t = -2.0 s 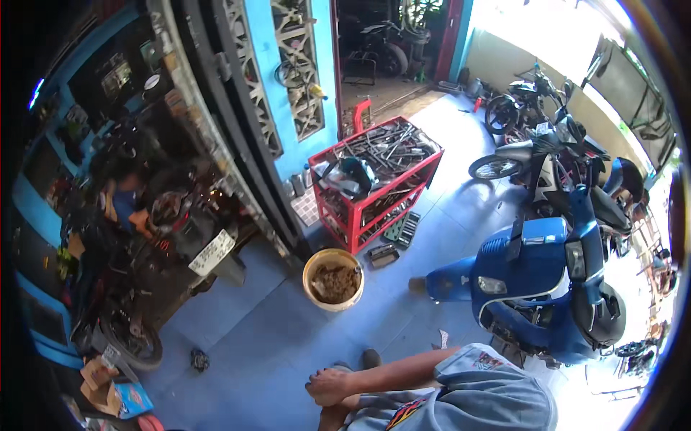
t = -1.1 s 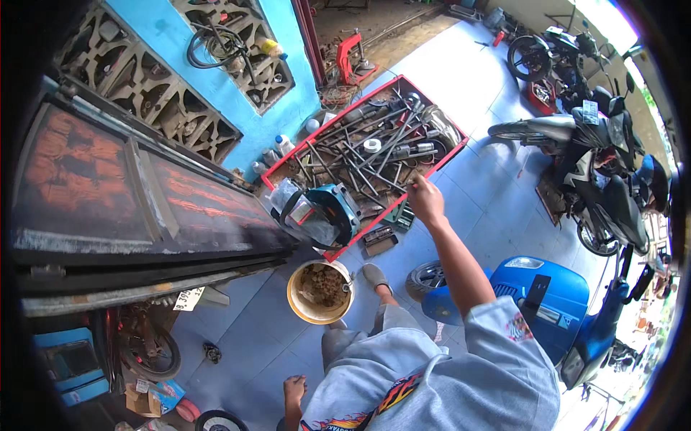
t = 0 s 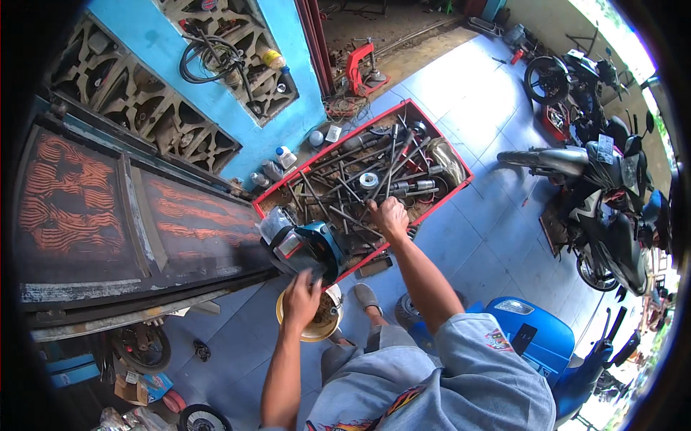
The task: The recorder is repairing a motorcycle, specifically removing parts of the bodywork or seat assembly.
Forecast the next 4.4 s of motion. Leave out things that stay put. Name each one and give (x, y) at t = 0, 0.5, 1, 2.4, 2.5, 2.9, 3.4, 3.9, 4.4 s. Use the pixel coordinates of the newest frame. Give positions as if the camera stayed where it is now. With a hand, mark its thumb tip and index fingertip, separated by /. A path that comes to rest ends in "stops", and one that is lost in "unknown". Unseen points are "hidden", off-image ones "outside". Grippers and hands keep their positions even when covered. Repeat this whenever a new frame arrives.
steel T-handle socket wrench: hidden (340, 175) (336, 146) (375, 341) (384, 338) (396, 347) (390, 334) (366, 396) outside
bunch of long T-handle wrenches: (389, 172) (386, 170) (411, 165) (407, 187) (407, 187) (407, 187) (407, 187) hidden hidden
left hand: (319, 282)/(311, 276) (352, 188)/(340, 192) (319, 147)/(313, 148) (382, 369)/(379, 361) (381, 349)/(376, 341) (365, 265)/(360, 264) (351, 241)/(347, 241) (361, 292)/(359, 293) (402, 395)/(400, 387)
right hand: (368, 203)/(387, 209) (365, 210)/(391, 194) (391, 197)/(410, 185) (371, 357)/(368, 350) (381, 357)/(379, 350) (394, 373)/(401, 363) (386, 360)/(395, 349) (366, 386)/(364, 384) outside

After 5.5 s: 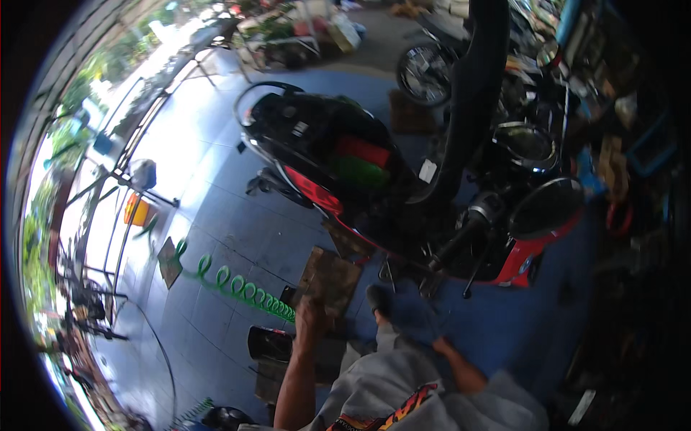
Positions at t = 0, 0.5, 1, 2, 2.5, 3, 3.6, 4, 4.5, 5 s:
red-handled screwdriver: hidden (196, 325) (205, 274) (254, 133) (254, 134) (245, 136) (277, 143) (274, 145) (302, 126) (304, 123)
left hand: (314, 310)/(312, 306) (172, 299)/(166, 295) (199, 237)/(205, 241) (251, 141)/(260, 150) (251, 144)/(260, 153) (247, 142)/(258, 149) (279, 151)/(287, 161) (278, 149)/(287, 161) (304, 120)/(312, 128) (303, 119)/(313, 128)
right hand: (431, 342)/(433, 342) (381, 261)/(388, 260) (304, 262)/(309, 254) (243, 126)/(250, 123) (243, 123)/(251, 122) (234, 132)/(237, 123) (264, 130)/(270, 131) (259, 138)/(266, 130) (291, 122)/(297, 118) (294, 120)/(298, 115)

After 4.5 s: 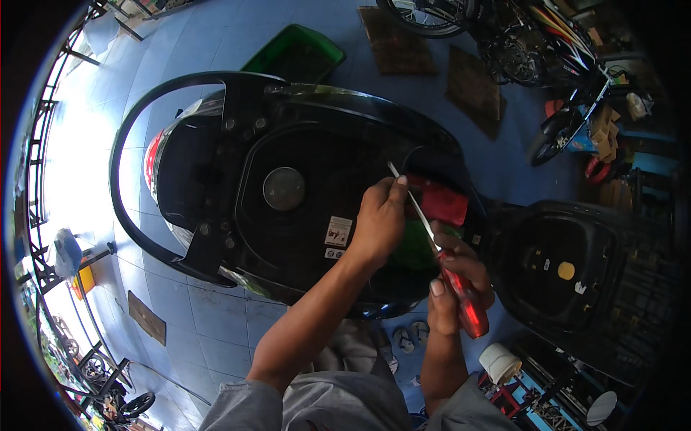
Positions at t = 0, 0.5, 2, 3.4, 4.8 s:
red-handled screwdriver: (438, 253) (435, 232) (364, 131) (409, 303) (404, 282)
left hand: (400, 178)/(415, 193) (395, 173)/(411, 184) (356, 145)/(310, 103) (346, 280)/(350, 264) (349, 281)/(347, 271)
right hand: (436, 282)/(448, 261) (440, 266)/(446, 246) (350, 132)/(345, 109) (391, 284)/(394, 277) (383, 266)/(386, 261)

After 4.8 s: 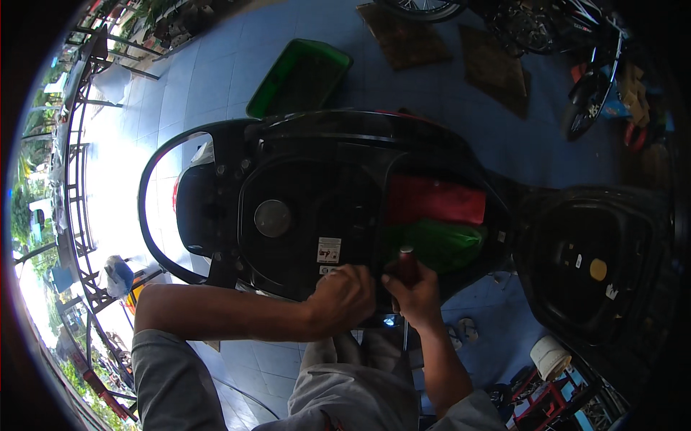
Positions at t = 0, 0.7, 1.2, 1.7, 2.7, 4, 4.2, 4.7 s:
red-handled screwdriver: (407, 293) (383, 253) (395, 251) (405, 253) (345, 227) (311, 231) (306, 218) (337, 229)
left hand: (353, 293)/(350, 284) (354, 181)/(352, 171) (377, 194)/(372, 183) (364, 182)/(355, 173) (307, 213)/(326, 211) (271, 156)/(270, 149) (271, 150)/(270, 142) (260, 155)/(262, 153)
right hand: (384, 278)/(389, 272) (369, 211)/(366, 189) (387, 202)/(387, 206) (395, 205)/(390, 196) (321, 235)/(322, 211) (284, 204)/(294, 203) (279, 181)/(286, 173) (321, 185)/(315, 172)

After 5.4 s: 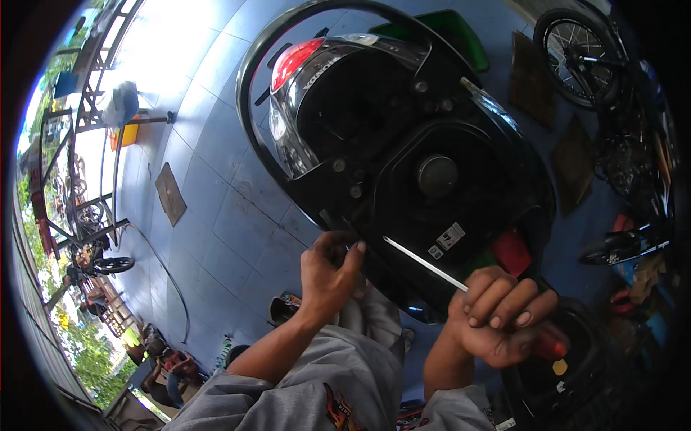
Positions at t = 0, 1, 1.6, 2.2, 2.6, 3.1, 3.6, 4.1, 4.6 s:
red-handled screwdriver: (477, 295) (477, 296) (462, 288) (493, 327) (514, 348) (469, 304) (477, 287) (483, 291) (484, 291)
left hand: (363, 247)/(355, 242) (372, 237)/(356, 202) (351, 225)/(348, 208) (355, 222)/(349, 213) (354, 220)/(345, 211) (414, 135)/(393, 119) (402, 110)/(382, 100) (451, 189)/(437, 166) (442, 351)/(438, 344)
right hand: (527, 338)/(524, 317) (536, 304)/(519, 294) (508, 325)/(509, 309) (533, 365)/(528, 351) (538, 370)/(538, 358) (459, 281)/(478, 268) (482, 275)/(498, 278) (461, 284)/(480, 287) (383, 352)/(387, 350)

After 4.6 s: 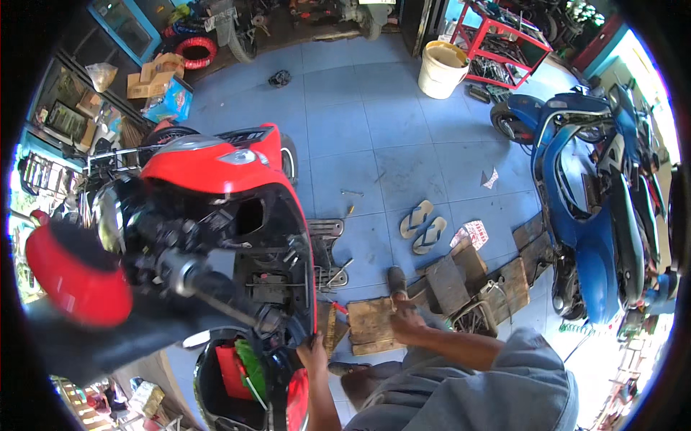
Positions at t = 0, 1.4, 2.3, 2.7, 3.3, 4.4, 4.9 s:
left hand: (318, 335)/(319, 340) (419, 256)/(411, 243) outside outside outside outside outside
right hand: (391, 334)/(392, 324) (432, 260)/(427, 264) outside outside outside outside outside

